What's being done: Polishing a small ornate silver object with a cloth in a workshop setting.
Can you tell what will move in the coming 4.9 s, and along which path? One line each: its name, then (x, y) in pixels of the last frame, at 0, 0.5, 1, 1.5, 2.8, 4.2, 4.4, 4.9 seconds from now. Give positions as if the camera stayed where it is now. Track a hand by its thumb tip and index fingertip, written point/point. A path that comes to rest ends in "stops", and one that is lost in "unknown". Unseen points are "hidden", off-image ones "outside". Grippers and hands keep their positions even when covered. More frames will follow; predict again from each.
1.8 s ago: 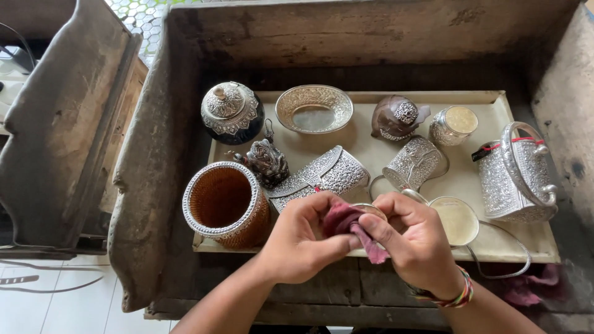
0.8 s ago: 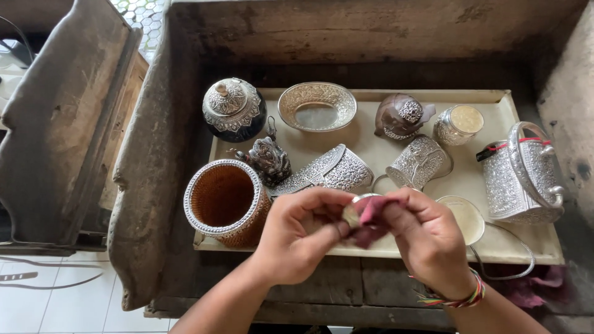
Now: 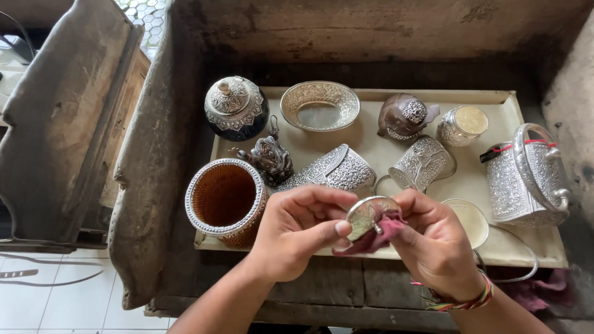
small round ornate silver lid: (370, 217) (387, 221) (377, 222) (367, 222) (359, 201) (357, 209) (361, 203) (361, 204)
maroon polishing cloth: (376, 236) (381, 247) (375, 253) (355, 242) (361, 223) (359, 228) stops
left hand: (350, 230)/(354, 201) (367, 245)/(372, 225) (365, 242)/(378, 228) (357, 223)/(362, 220) (350, 216)/(348, 204) (358, 219)/(349, 215) (341, 221)/(354, 197) (354, 217)/(354, 209)
right hand: (388, 227)/(385, 220) (374, 240)/(385, 231) (387, 215)/(369, 232) (358, 235)/(361, 229) (372, 218)/(359, 201) (367, 226)/(352, 210) (375, 222)/(365, 209) (375, 224)/(369, 208)

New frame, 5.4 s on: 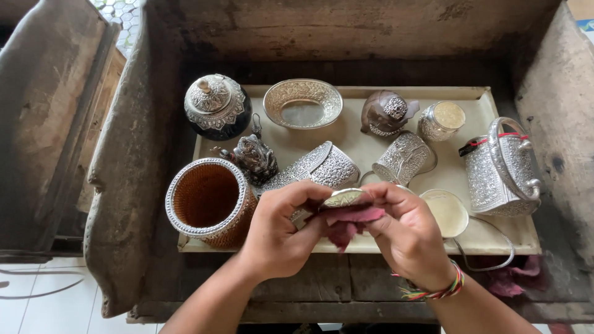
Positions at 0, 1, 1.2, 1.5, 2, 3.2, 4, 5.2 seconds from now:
small round ornate silver lid: (345, 199) (339, 204) (343, 206) (331, 217) (342, 197) (337, 197) (343, 204) (325, 214)
maroon polishing cloth: (347, 224) (337, 230) (343, 231) (346, 241) (346, 218) (350, 207) (360, 229) (357, 231)
left hand: (330, 215)/(338, 202) (308, 225)/(332, 199) (336, 224)/(326, 217) (356, 223)/(301, 226) (329, 210)/(335, 190) (329, 213)/(324, 213) (340, 224)/(323, 226) (344, 218)/(302, 235)
right hand: (364, 213)/(355, 203) (361, 224)/(355, 203) (353, 230)/(348, 212) (349, 229)/(332, 222) (366, 215)/(352, 187) (365, 217)/(350, 204) (371, 223)/(351, 213) (346, 241)/(339, 214)

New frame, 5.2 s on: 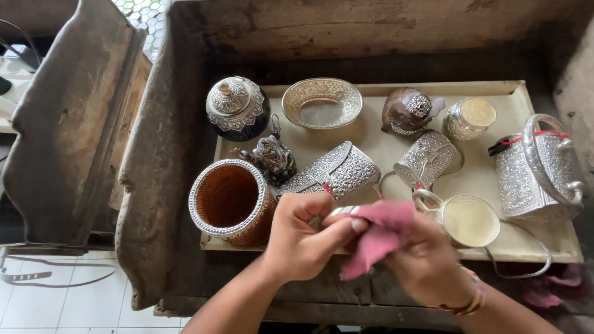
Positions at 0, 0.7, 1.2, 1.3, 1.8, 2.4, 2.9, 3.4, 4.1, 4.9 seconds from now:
small round ornate silver lid: (343, 216) (375, 213) (379, 221) (378, 219) (377, 219) (367, 215) (370, 215) (373, 212) (369, 216) (371, 217)
maroon polishing cloth: (377, 234) (348, 208) (360, 209) (365, 220) (364, 237) (362, 235) (362, 238) (363, 227) (360, 230) (360, 232)
left hand: (363, 220)/(320, 236) (323, 205)/(316, 187) (349, 207)/(352, 195) (366, 220)/(369, 205) (367, 227)/(345, 230) (354, 217)/(331, 234) (360, 218)/(330, 236) (364, 220)/(339, 235) (370, 227)/(336, 237) (368, 230)/(334, 238)
right hand: (366, 243)/(358, 217) (391, 216)/(376, 195) (384, 230)/(380, 203) (375, 239)/(368, 230) (378, 234)/(369, 222) (379, 241)/(365, 238) (378, 230)/(367, 230) (383, 220)/(363, 213) (376, 233)/(367, 229) (379, 233)/(374, 238)

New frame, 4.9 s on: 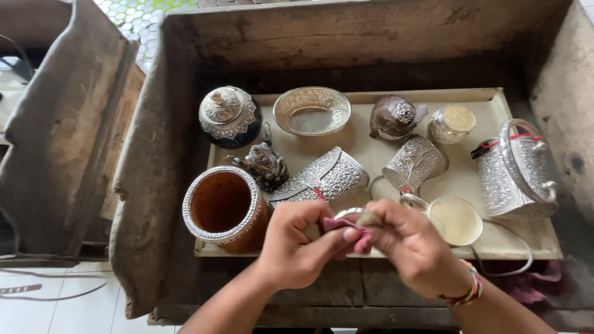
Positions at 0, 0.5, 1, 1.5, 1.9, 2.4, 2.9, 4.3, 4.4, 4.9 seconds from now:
small round ornate silver lid: (358, 220) (362, 211) (369, 214) (370, 225) (368, 233) (366, 232) (380, 227) (366, 213) (350, 239) (355, 228)
maroon polishing cloth: (348, 235) (352, 229) (353, 228) (353, 240) (349, 237) (344, 241) (344, 223) (342, 229) (342, 233) (349, 237)
left hand: (356, 232)/(323, 241) (354, 228)/(332, 234) (351, 221)/(348, 241) (361, 240)/(350, 245) (353, 222)/(337, 242) (340, 217)/(356, 243) (311, 210)/(348, 229) (338, 229)/(332, 246) (336, 224)/(336, 234) (344, 231)/(344, 237)
right hand: (366, 235)/(361, 240) (371, 221)/(364, 225) (382, 213)/(370, 213) (380, 221)/(371, 226) (370, 226)/(362, 233) (365, 242)/(361, 245) (389, 230)/(381, 231) (378, 222)/(368, 203) (370, 236)/(351, 226) (366, 234)/(354, 220)

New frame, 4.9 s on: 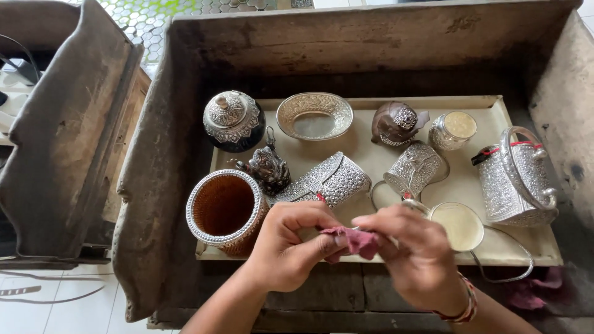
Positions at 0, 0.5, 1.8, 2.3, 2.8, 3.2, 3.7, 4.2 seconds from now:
small round ornate silver lid: (358, 232) (365, 217) (371, 216) (360, 234) (377, 222) (379, 222) (358, 220) (356, 236)
maroon polishing cloth: (353, 241) (357, 229) (356, 239) (362, 241) (344, 218) (356, 225) (342, 214) (361, 226)
left hand: (348, 235)/(347, 241) (352, 225)/(348, 240) (349, 233)/(352, 241) (353, 232)/(350, 237) (349, 229)/(336, 201) (349, 223)/(352, 211) (333, 212)/(334, 205) (353, 224)/(349, 217)
right hand: (369, 239)/(357, 224) (381, 226)/(367, 207) (395, 221)/(388, 199) (377, 240)/(362, 221) (397, 231)/(391, 209) (394, 231)/(387, 212) (369, 236)/(375, 216) (366, 233)/(355, 215)

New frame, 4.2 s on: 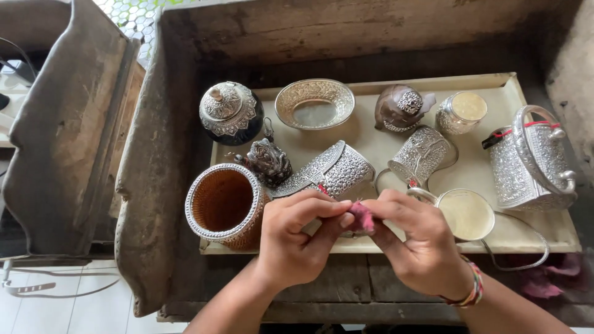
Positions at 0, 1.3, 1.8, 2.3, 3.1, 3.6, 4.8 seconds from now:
small round ornate silver lid: (357, 227) (364, 206) (355, 206) (353, 222) (359, 207) (358, 220) (360, 224)
maroon polishing cloth: (361, 218) (346, 206) (340, 202) (355, 213) (347, 204) (358, 209) (362, 213)
left hand: (352, 216)/(348, 210) (342, 204)/(342, 198) (330, 199)/(332, 193) (348, 211)/(345, 206) (339, 201)/(338, 195) (350, 207)/(348, 203) (356, 213)/(355, 208)
right hand: (367, 224)/(355, 206) (376, 211)/(365, 189) (365, 221)/(364, 207) (362, 221)/(351, 188) (362, 224)/(364, 181) (367, 217)/(354, 192) (370, 218)/(360, 206)

